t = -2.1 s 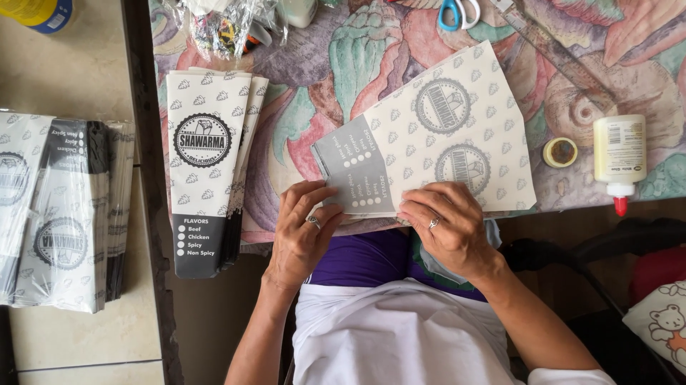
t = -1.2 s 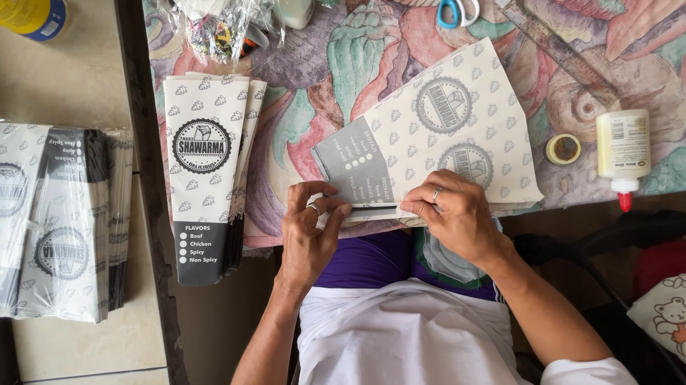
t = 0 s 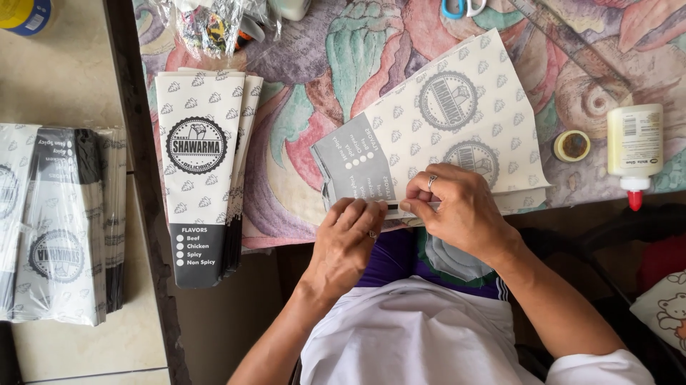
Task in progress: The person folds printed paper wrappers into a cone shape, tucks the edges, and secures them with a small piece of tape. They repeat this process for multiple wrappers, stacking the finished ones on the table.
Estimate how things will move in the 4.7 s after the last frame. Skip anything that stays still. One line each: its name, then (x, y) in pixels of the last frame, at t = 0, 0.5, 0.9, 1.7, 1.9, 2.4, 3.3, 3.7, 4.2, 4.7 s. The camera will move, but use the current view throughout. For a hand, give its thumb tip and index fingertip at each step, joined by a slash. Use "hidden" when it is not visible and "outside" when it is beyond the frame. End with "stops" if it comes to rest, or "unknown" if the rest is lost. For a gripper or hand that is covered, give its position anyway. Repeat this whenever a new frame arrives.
small roll of yellowish tape: (571, 145) (571, 145) (571, 145) (571, 145) (571, 145) (571, 145) (459, 207) (470, 211) (470, 213) (523, 207)
left hand: (373, 218)/(385, 214) (372, 235)/(403, 209) (368, 235)/(423, 207) (365, 229)/(435, 207) (367, 226)/(439, 204) (364, 223)/(448, 204) (370, 225)/(444, 203) (372, 227)/(444, 203) (386, 231)/(404, 210) (380, 226)/(405, 207)
right hand: (406, 200)/(409, 200) (445, 198)/(450, 199) (443, 195)/(454, 199) (473, 196)/(485, 197) (472, 192)/(484, 198) (488, 196)/(511, 198) (459, 219)/(466, 205) (463, 223)/(470, 213) (460, 223)/(466, 215) (510, 215)/(521, 204)

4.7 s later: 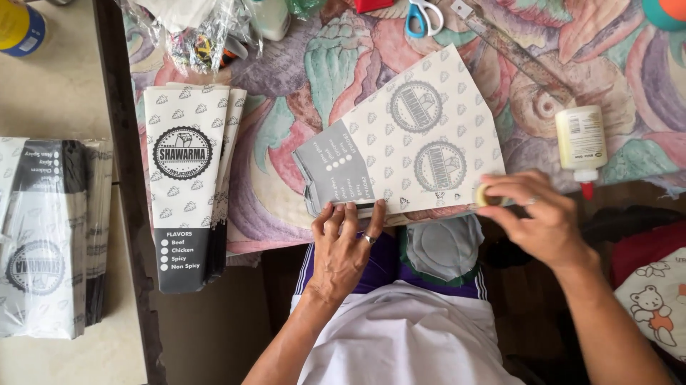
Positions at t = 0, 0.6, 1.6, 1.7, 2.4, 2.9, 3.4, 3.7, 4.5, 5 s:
small roll of yellowish tape: (487, 196) (363, 205) (279, 204) (271, 203) stops
printed shawarma paper wrapper: (407, 148) (407, 147) (406, 147) (408, 146) (406, 150) (407, 147) (440, 118) (404, 117) (393, 152) (398, 166)
left hand: (360, 223)/(382, 203) (369, 222)/(378, 198) (288, 203)/(288, 188) (305, 206)/(312, 196) (332, 210)/(327, 221) (352, 198)/(356, 195) (379, 224)/(372, 211) (382, 220)/(373, 201) (383, 213)/(366, 186) (382, 213)/(366, 192)
right hand: (477, 205)/(485, 194) (366, 200)/(360, 162) (404, 213)/(402, 198) (403, 213)/(402, 197) (402, 211)/(400, 201) (405, 199)/(406, 197) (473, 153)/(482, 154) (408, 164)/(410, 191) (392, 91)/(396, 87) (389, 187)/(392, 190)

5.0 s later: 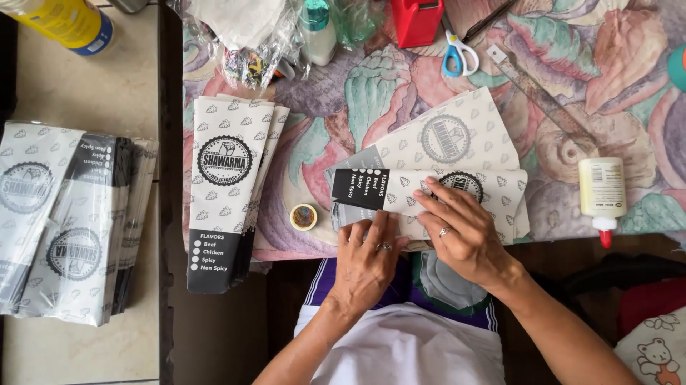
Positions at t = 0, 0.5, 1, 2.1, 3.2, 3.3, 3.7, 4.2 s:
left hand: (408, 238)/(395, 216) (360, 201)/(367, 204) (361, 203)/(368, 207) (365, 206)/(367, 211) (386, 223)/(409, 208) (394, 234)/(414, 209) (404, 244)/(430, 212) (407, 245)/(418, 222)
right hand: (419, 214)/(421, 217) (422, 216)/(423, 216) (483, 223)/(480, 224) (489, 231)/(483, 226) (502, 232)/(480, 226) (506, 233)/(479, 228) (498, 232)/(479, 228) (308, 222)/(299, 226)

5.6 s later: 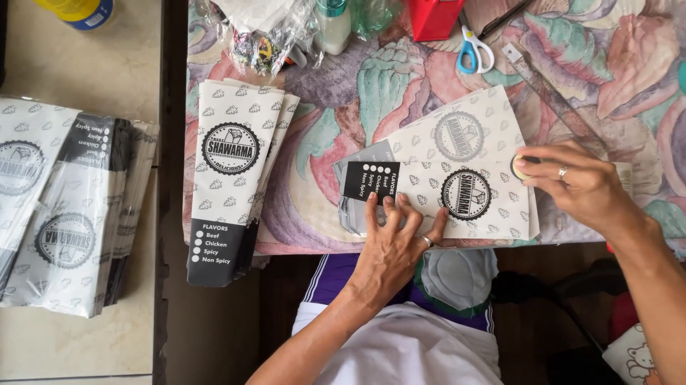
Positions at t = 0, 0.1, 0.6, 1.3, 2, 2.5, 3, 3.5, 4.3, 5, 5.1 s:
small roll of yellowish tape: (522, 167) (509, 165) (528, 173) (556, 183) (548, 184) (548, 183) (549, 183) (551, 183) (561, 181) stops
printed shawarma paper wrapper: (442, 191) (442, 191) (436, 194) (439, 194) (232, 177) (234, 171) (232, 169) (237, 174) hidden hidden hidden
stack of folded shawarma wrappers: (233, 179) (233, 179) (233, 179) (233, 179) (234, 180) (235, 176) (234, 175) (237, 179) (228, 195) (416, 231) (419, 228)
left hand: (405, 242)/(445, 210) (406, 237)/(445, 210) (403, 242)/(444, 211) (409, 213)/(437, 207) (228, 208)/(192, 206) (256, 230)/(178, 196) (260, 232)/(183, 205) (268, 247)/(192, 207) (265, 270)/(197, 223) (367, 343)/(403, 332) (365, 322)/(426, 300)
right hand: (527, 178)/(521, 170) (511, 178)/(507, 168) (405, 177)/(392, 174) (554, 193)/(555, 178) (546, 190)/(548, 181) (544, 189)/(547, 179) (547, 190)/(549, 179) (546, 190)/(550, 179) (565, 193)/(579, 180) (436, 217)/(431, 180) (437, 212)/(439, 173)

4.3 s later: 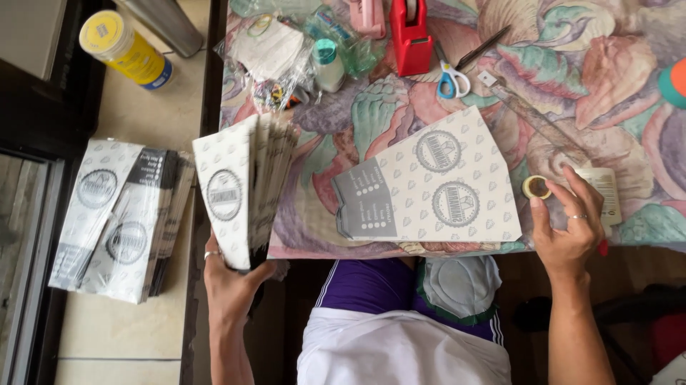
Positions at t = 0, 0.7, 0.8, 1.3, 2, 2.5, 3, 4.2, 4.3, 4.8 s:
stack of folded shawarma wrappers: (244, 203) (397, 230) (403, 230) (387, 203) (304, 184) stops
small bunch of folded shawarma wrappers: hidden hidden hidden hidden hidden hidden (390, 191) (410, 202) (417, 198) (427, 198)
left hand: (271, 262)/(221, 226) (349, 323)/(385, 318) (353, 310)/(410, 294) (350, 253)/(346, 252) (299, 211)/(268, 202) (305, 218)/(252, 184) (346, 234)/(339, 180) (358, 257)/(355, 189) (365, 247)/(360, 190) (384, 207)/(381, 206)
right hand: (536, 195)/(549, 183) (410, 216)/(408, 186) (412, 212)/(417, 180) (390, 198)/(394, 168) (433, 197)/(435, 184) (434, 202)/(433, 184) (457, 171)/(462, 148) (492, 172)/(489, 149) (535, 160)/(521, 148) (424, 206)/(416, 199)

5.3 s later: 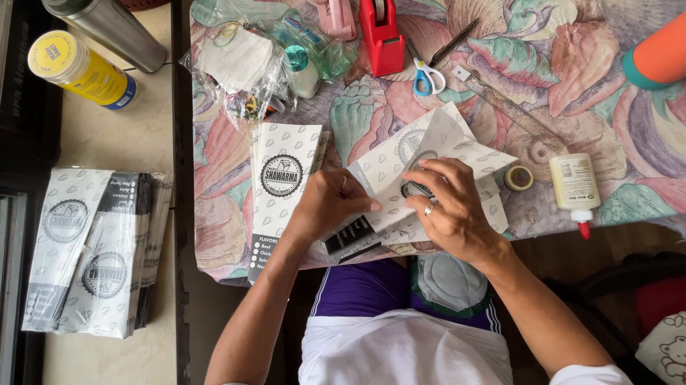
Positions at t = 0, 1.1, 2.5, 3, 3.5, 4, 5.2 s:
printed shawarma paper wrapper: (413, 171) (416, 201) hidden hidden hidden hidden hidden
small bunch of folded shawarma wrappers: (413, 203) (492, 249) (507, 328) (483, 291) (457, 240) (433, 244) (477, 333)
printed shawarma paper wrapper: hidden hidden (421, 198) (426, 189) (436, 195) stops
printed shawarma paper wrapper: hidden hidden hidden hidden hidden (423, 240) (411, 162)
left hand: (376, 204)/(366, 207) (402, 231)/(400, 219) (370, 170)/(368, 170) (401, 222)/(396, 213) (413, 257)/(411, 257) (405, 254)/(404, 245) (395, 200)/(393, 198)
right hand: (407, 198)/(406, 201) (505, 251)/(502, 258) (518, 365)/(516, 354) (487, 302)/(488, 303) (453, 245)/(454, 254) (436, 251)/(437, 235) (501, 345)/(482, 351)

